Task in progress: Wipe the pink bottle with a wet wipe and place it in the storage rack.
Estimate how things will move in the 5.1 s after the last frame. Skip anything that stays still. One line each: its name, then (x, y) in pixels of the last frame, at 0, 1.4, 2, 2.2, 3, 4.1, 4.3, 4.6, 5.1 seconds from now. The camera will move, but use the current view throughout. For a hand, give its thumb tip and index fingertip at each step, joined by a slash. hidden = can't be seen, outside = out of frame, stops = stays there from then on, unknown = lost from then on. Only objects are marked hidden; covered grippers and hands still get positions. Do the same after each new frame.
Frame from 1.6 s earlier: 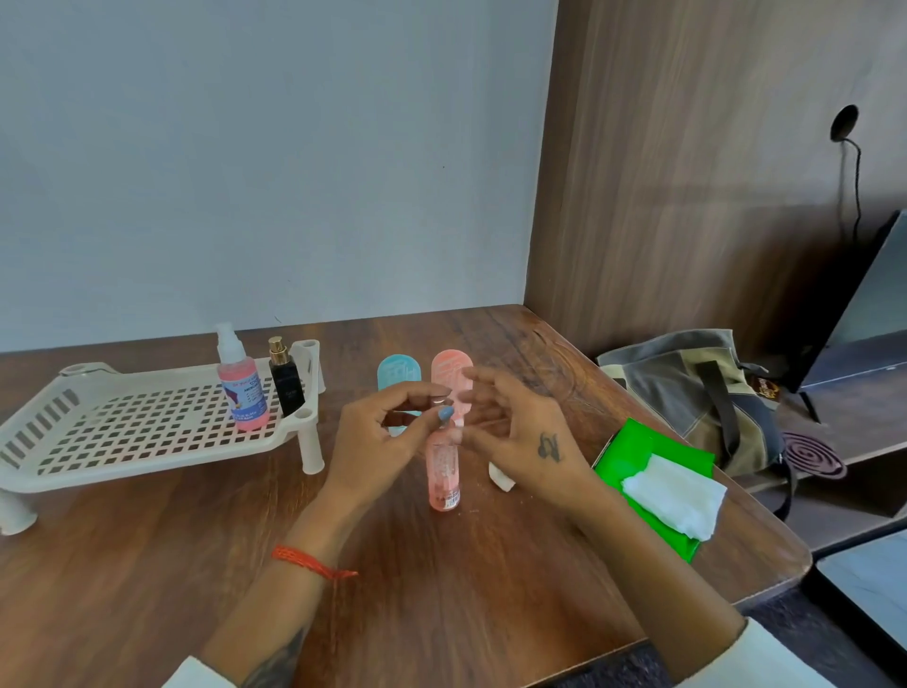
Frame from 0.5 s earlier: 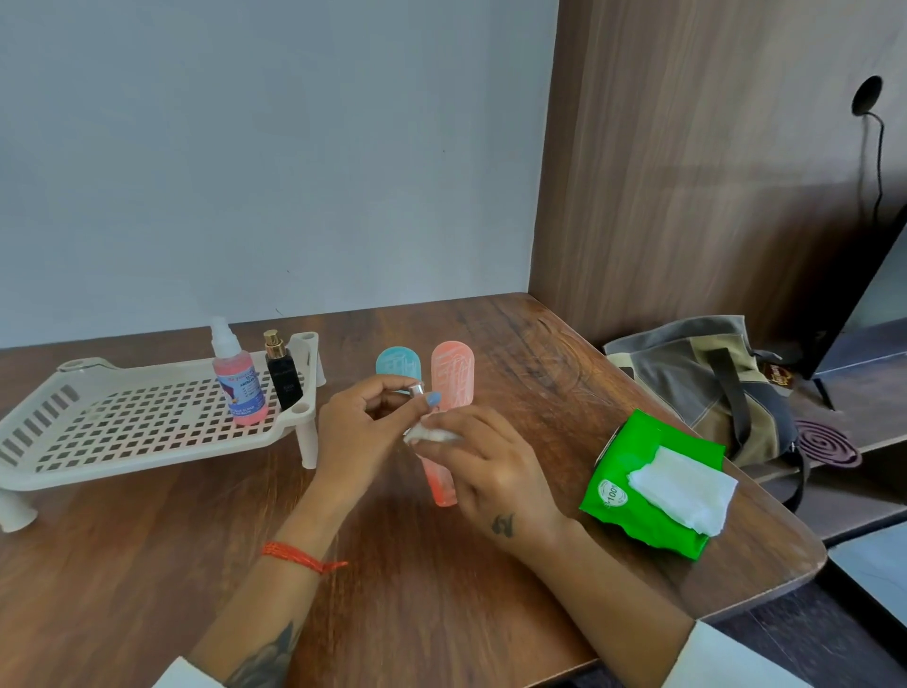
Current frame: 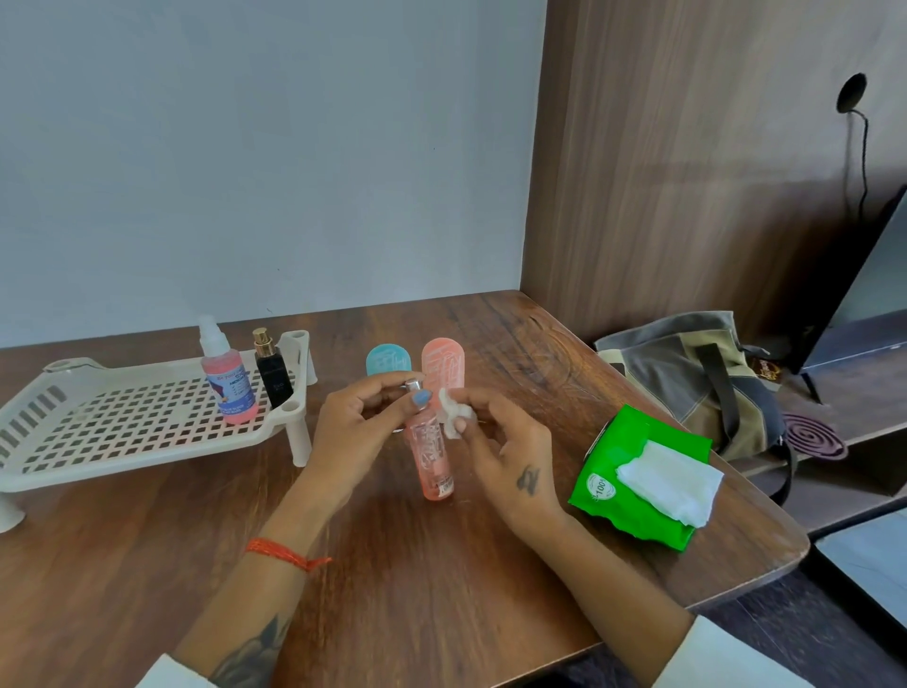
coral pink spray bottle with silver nozzle: (429, 450) (428, 474) (430, 460) (420, 422) (419, 429) (419, 439) (427, 447) (428, 446) (430, 463)
crumpled white wet wipe: (453, 414) (420, 432) (425, 427) (414, 450) (413, 462) (439, 456) (455, 458) (455, 438) (418, 425)
right hand: (462, 413)/(452, 388) (434, 440)/(412, 431) (450, 442)/(433, 424) (439, 458)/(417, 460) (440, 476)/(422, 476) (445, 467)/(439, 451) (458, 453)/(450, 441) (462, 436)/(458, 429) (437, 435)/(424, 413)

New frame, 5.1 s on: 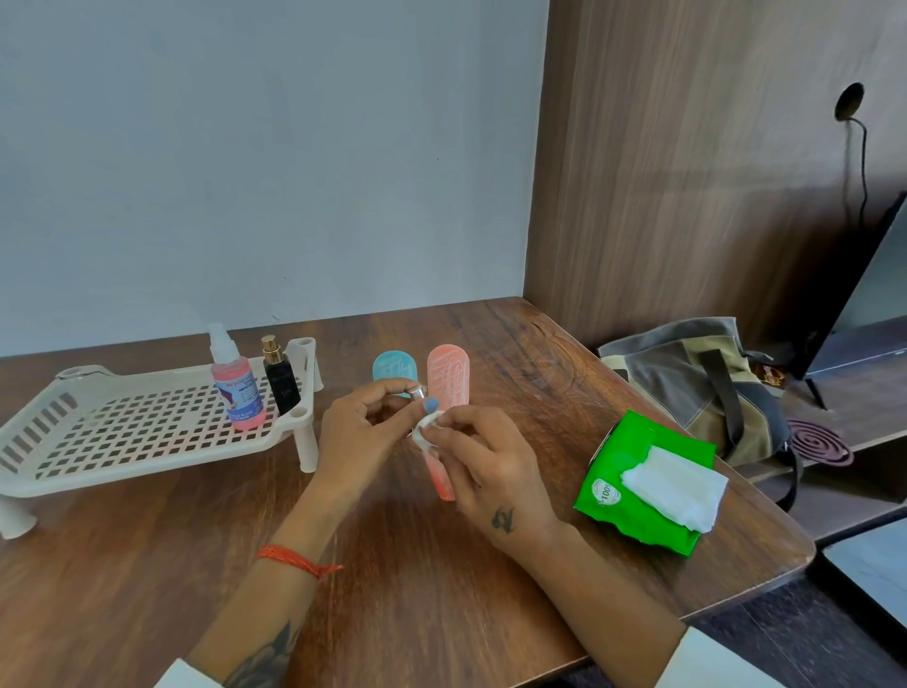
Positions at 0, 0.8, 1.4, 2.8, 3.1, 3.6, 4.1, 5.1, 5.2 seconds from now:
crumpled white wet wipe: (425, 431) (433, 445) (445, 444) (438, 426) (442, 446) (441, 443) (440, 434) (460, 426) (453, 426)
right hand: (443, 441)/(431, 419) (450, 455)/(434, 443) (468, 451)/(451, 441) (454, 436)/(443, 415) (464, 449)/(444, 439) (462, 448)/(445, 439) (456, 439)/(444, 430) (476, 423)/(463, 414) (468, 425)/(460, 414)

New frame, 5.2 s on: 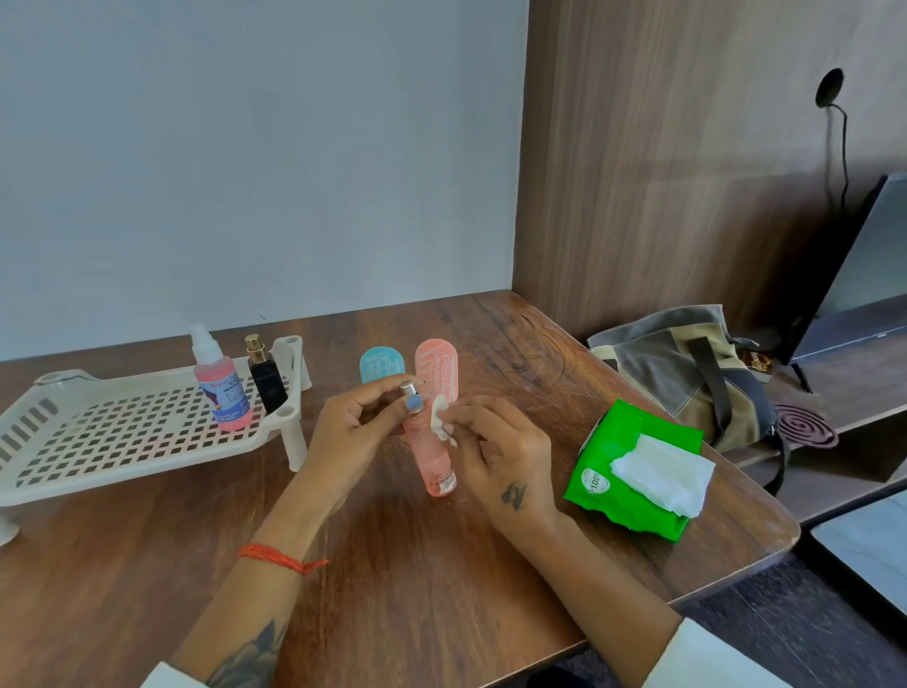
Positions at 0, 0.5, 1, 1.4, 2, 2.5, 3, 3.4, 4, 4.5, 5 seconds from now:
coral pink spray bottle with silver nozzle: (428, 447) (428, 449) (425, 447) (427, 452) (419, 435) (418, 431) (426, 443) (428, 444) (426, 446) (433, 453) (426, 449)
crumpled white wet wipe: (441, 420) (448, 420) (446, 434) (430, 426) (428, 453) (423, 444) (443, 426) (452, 484) (449, 452) (442, 426) (456, 475)
right hand: (456, 418)/(448, 408) (460, 417)/(451, 410) (449, 431)/(436, 421) (448, 434)/(432, 418) (442, 461)/(424, 449) (437, 452)/(423, 438) (460, 435)/(445, 416) (457, 491)/(451, 490) (459, 456)/(442, 453) (452, 431)/(440, 416) (462, 473)/(451, 475)

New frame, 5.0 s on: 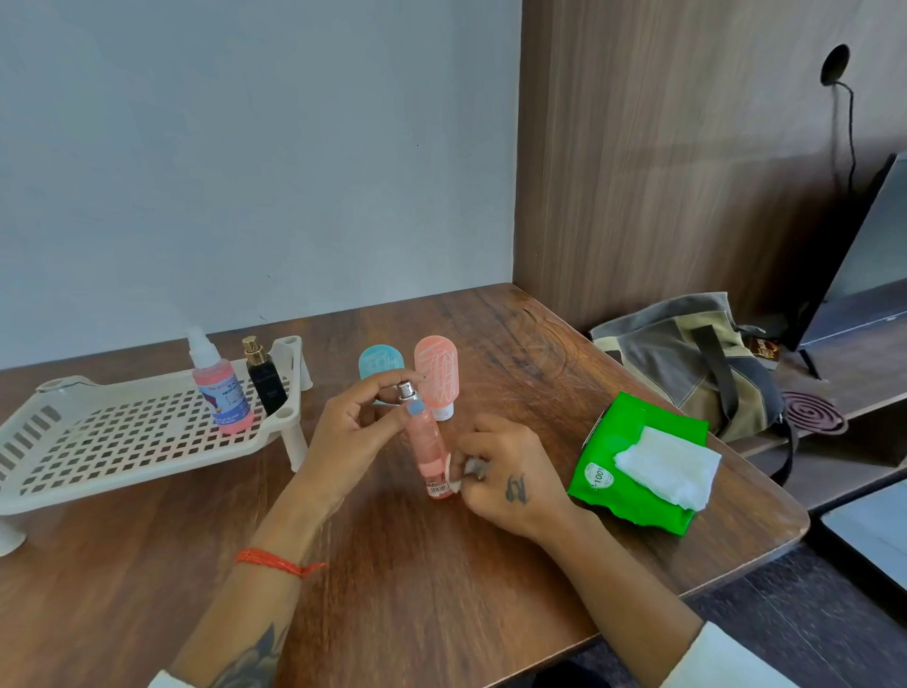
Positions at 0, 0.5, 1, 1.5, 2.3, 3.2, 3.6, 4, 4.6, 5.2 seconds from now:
crumpled white wet wipe: (458, 472) (456, 469) (443, 443) (432, 411) (419, 419) (437, 418) (440, 421) (435, 425) (459, 472) (457, 478)
right hand: (464, 471)/(453, 473) (463, 476)/(453, 472) (452, 449)/(443, 444) (446, 411)/(440, 398) (437, 427)/(430, 414) (444, 411)/(432, 405) (442, 407)/(435, 402) (435, 430)/(437, 413) (448, 473)/(438, 468) (457, 481)/(454, 481)

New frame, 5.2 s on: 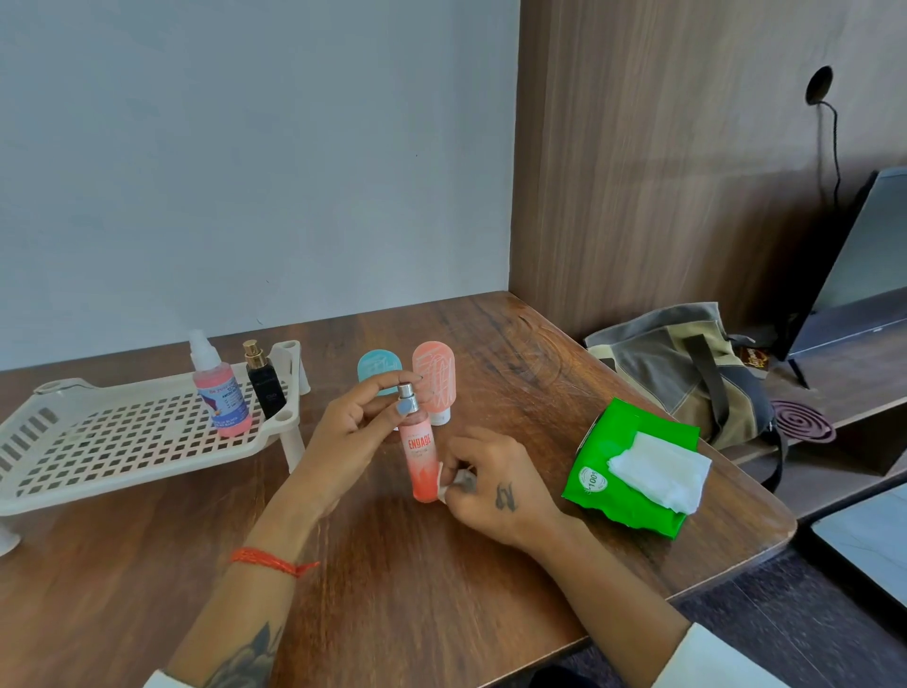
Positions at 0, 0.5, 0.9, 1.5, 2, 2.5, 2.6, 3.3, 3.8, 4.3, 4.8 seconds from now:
coral pink spray bottle with silver nozzle: (418, 450) (426, 453) (424, 469) (431, 449) (432, 453) (431, 459) (431, 459) (429, 463) (430, 454) (430, 467) (430, 459)
crumpled white wet wipe: (453, 481) (446, 431) (402, 400) (440, 386) (414, 393) (410, 401) (409, 402) (404, 412) (450, 391) (436, 438) (436, 422)
left hand: (407, 404)/(417, 377) (435, 449)/(420, 370) (431, 446)/(425, 373) (440, 453)/(422, 362) (445, 457)/(423, 370) (442, 458)/(425, 372) stops
right hand: (454, 484)/(450, 484) (447, 434)/(441, 423) (417, 427)/(401, 405) (449, 379)/(437, 372) (443, 392)/(417, 381) (434, 429)/(405, 423) (406, 407)/(403, 409) (448, 440)/(418, 424) (457, 383)/(446, 368) (440, 422)/(427, 416) (426, 415)/(437, 410)

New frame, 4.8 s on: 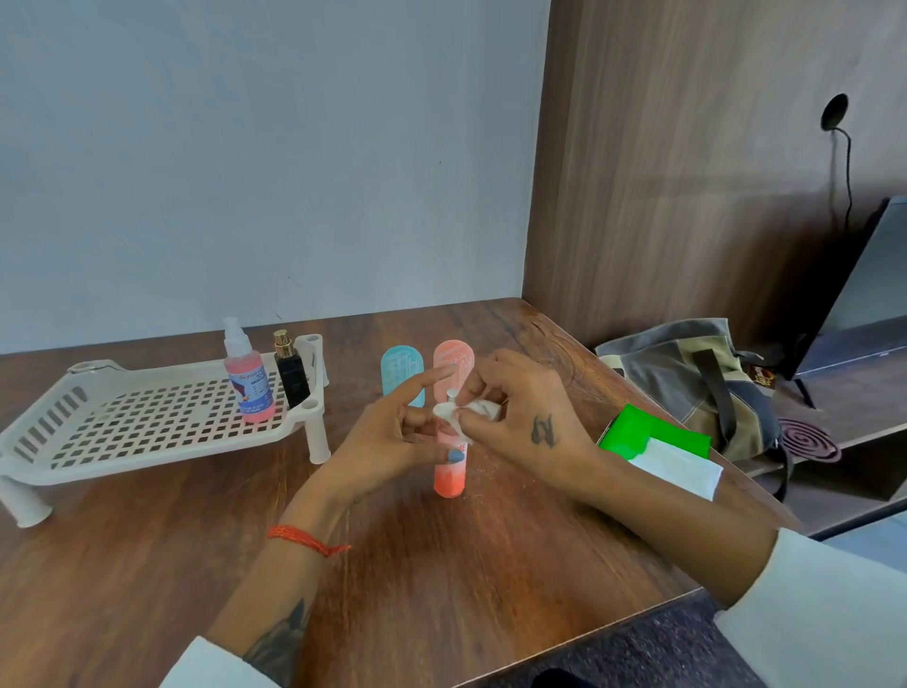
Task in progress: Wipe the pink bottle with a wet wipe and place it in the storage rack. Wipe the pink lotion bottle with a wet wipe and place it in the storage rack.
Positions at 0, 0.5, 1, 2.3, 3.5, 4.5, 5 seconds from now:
coral pink spray bottle with silver nozzle: (451, 452) (451, 447) (452, 446) (331, 380) (172, 390) (191, 375) (191, 375)
crumpled white wet wipe: (463, 414) (481, 420) (505, 431) (498, 465) stops
left hand: (460, 457)/(452, 372) (461, 458)/(455, 371) (459, 456)/(452, 368) (254, 345)/(254, 296) (131, 345)/(162, 347) (242, 314)/(220, 282) (436, 383)/(421, 341)
right hand: (452, 408)/(462, 404) (467, 402)/(457, 398) (500, 423)/(500, 429) (344, 335)/(343, 321) (179, 348)/(172, 340) (297, 287)/(299, 262) (453, 365)/(451, 319)

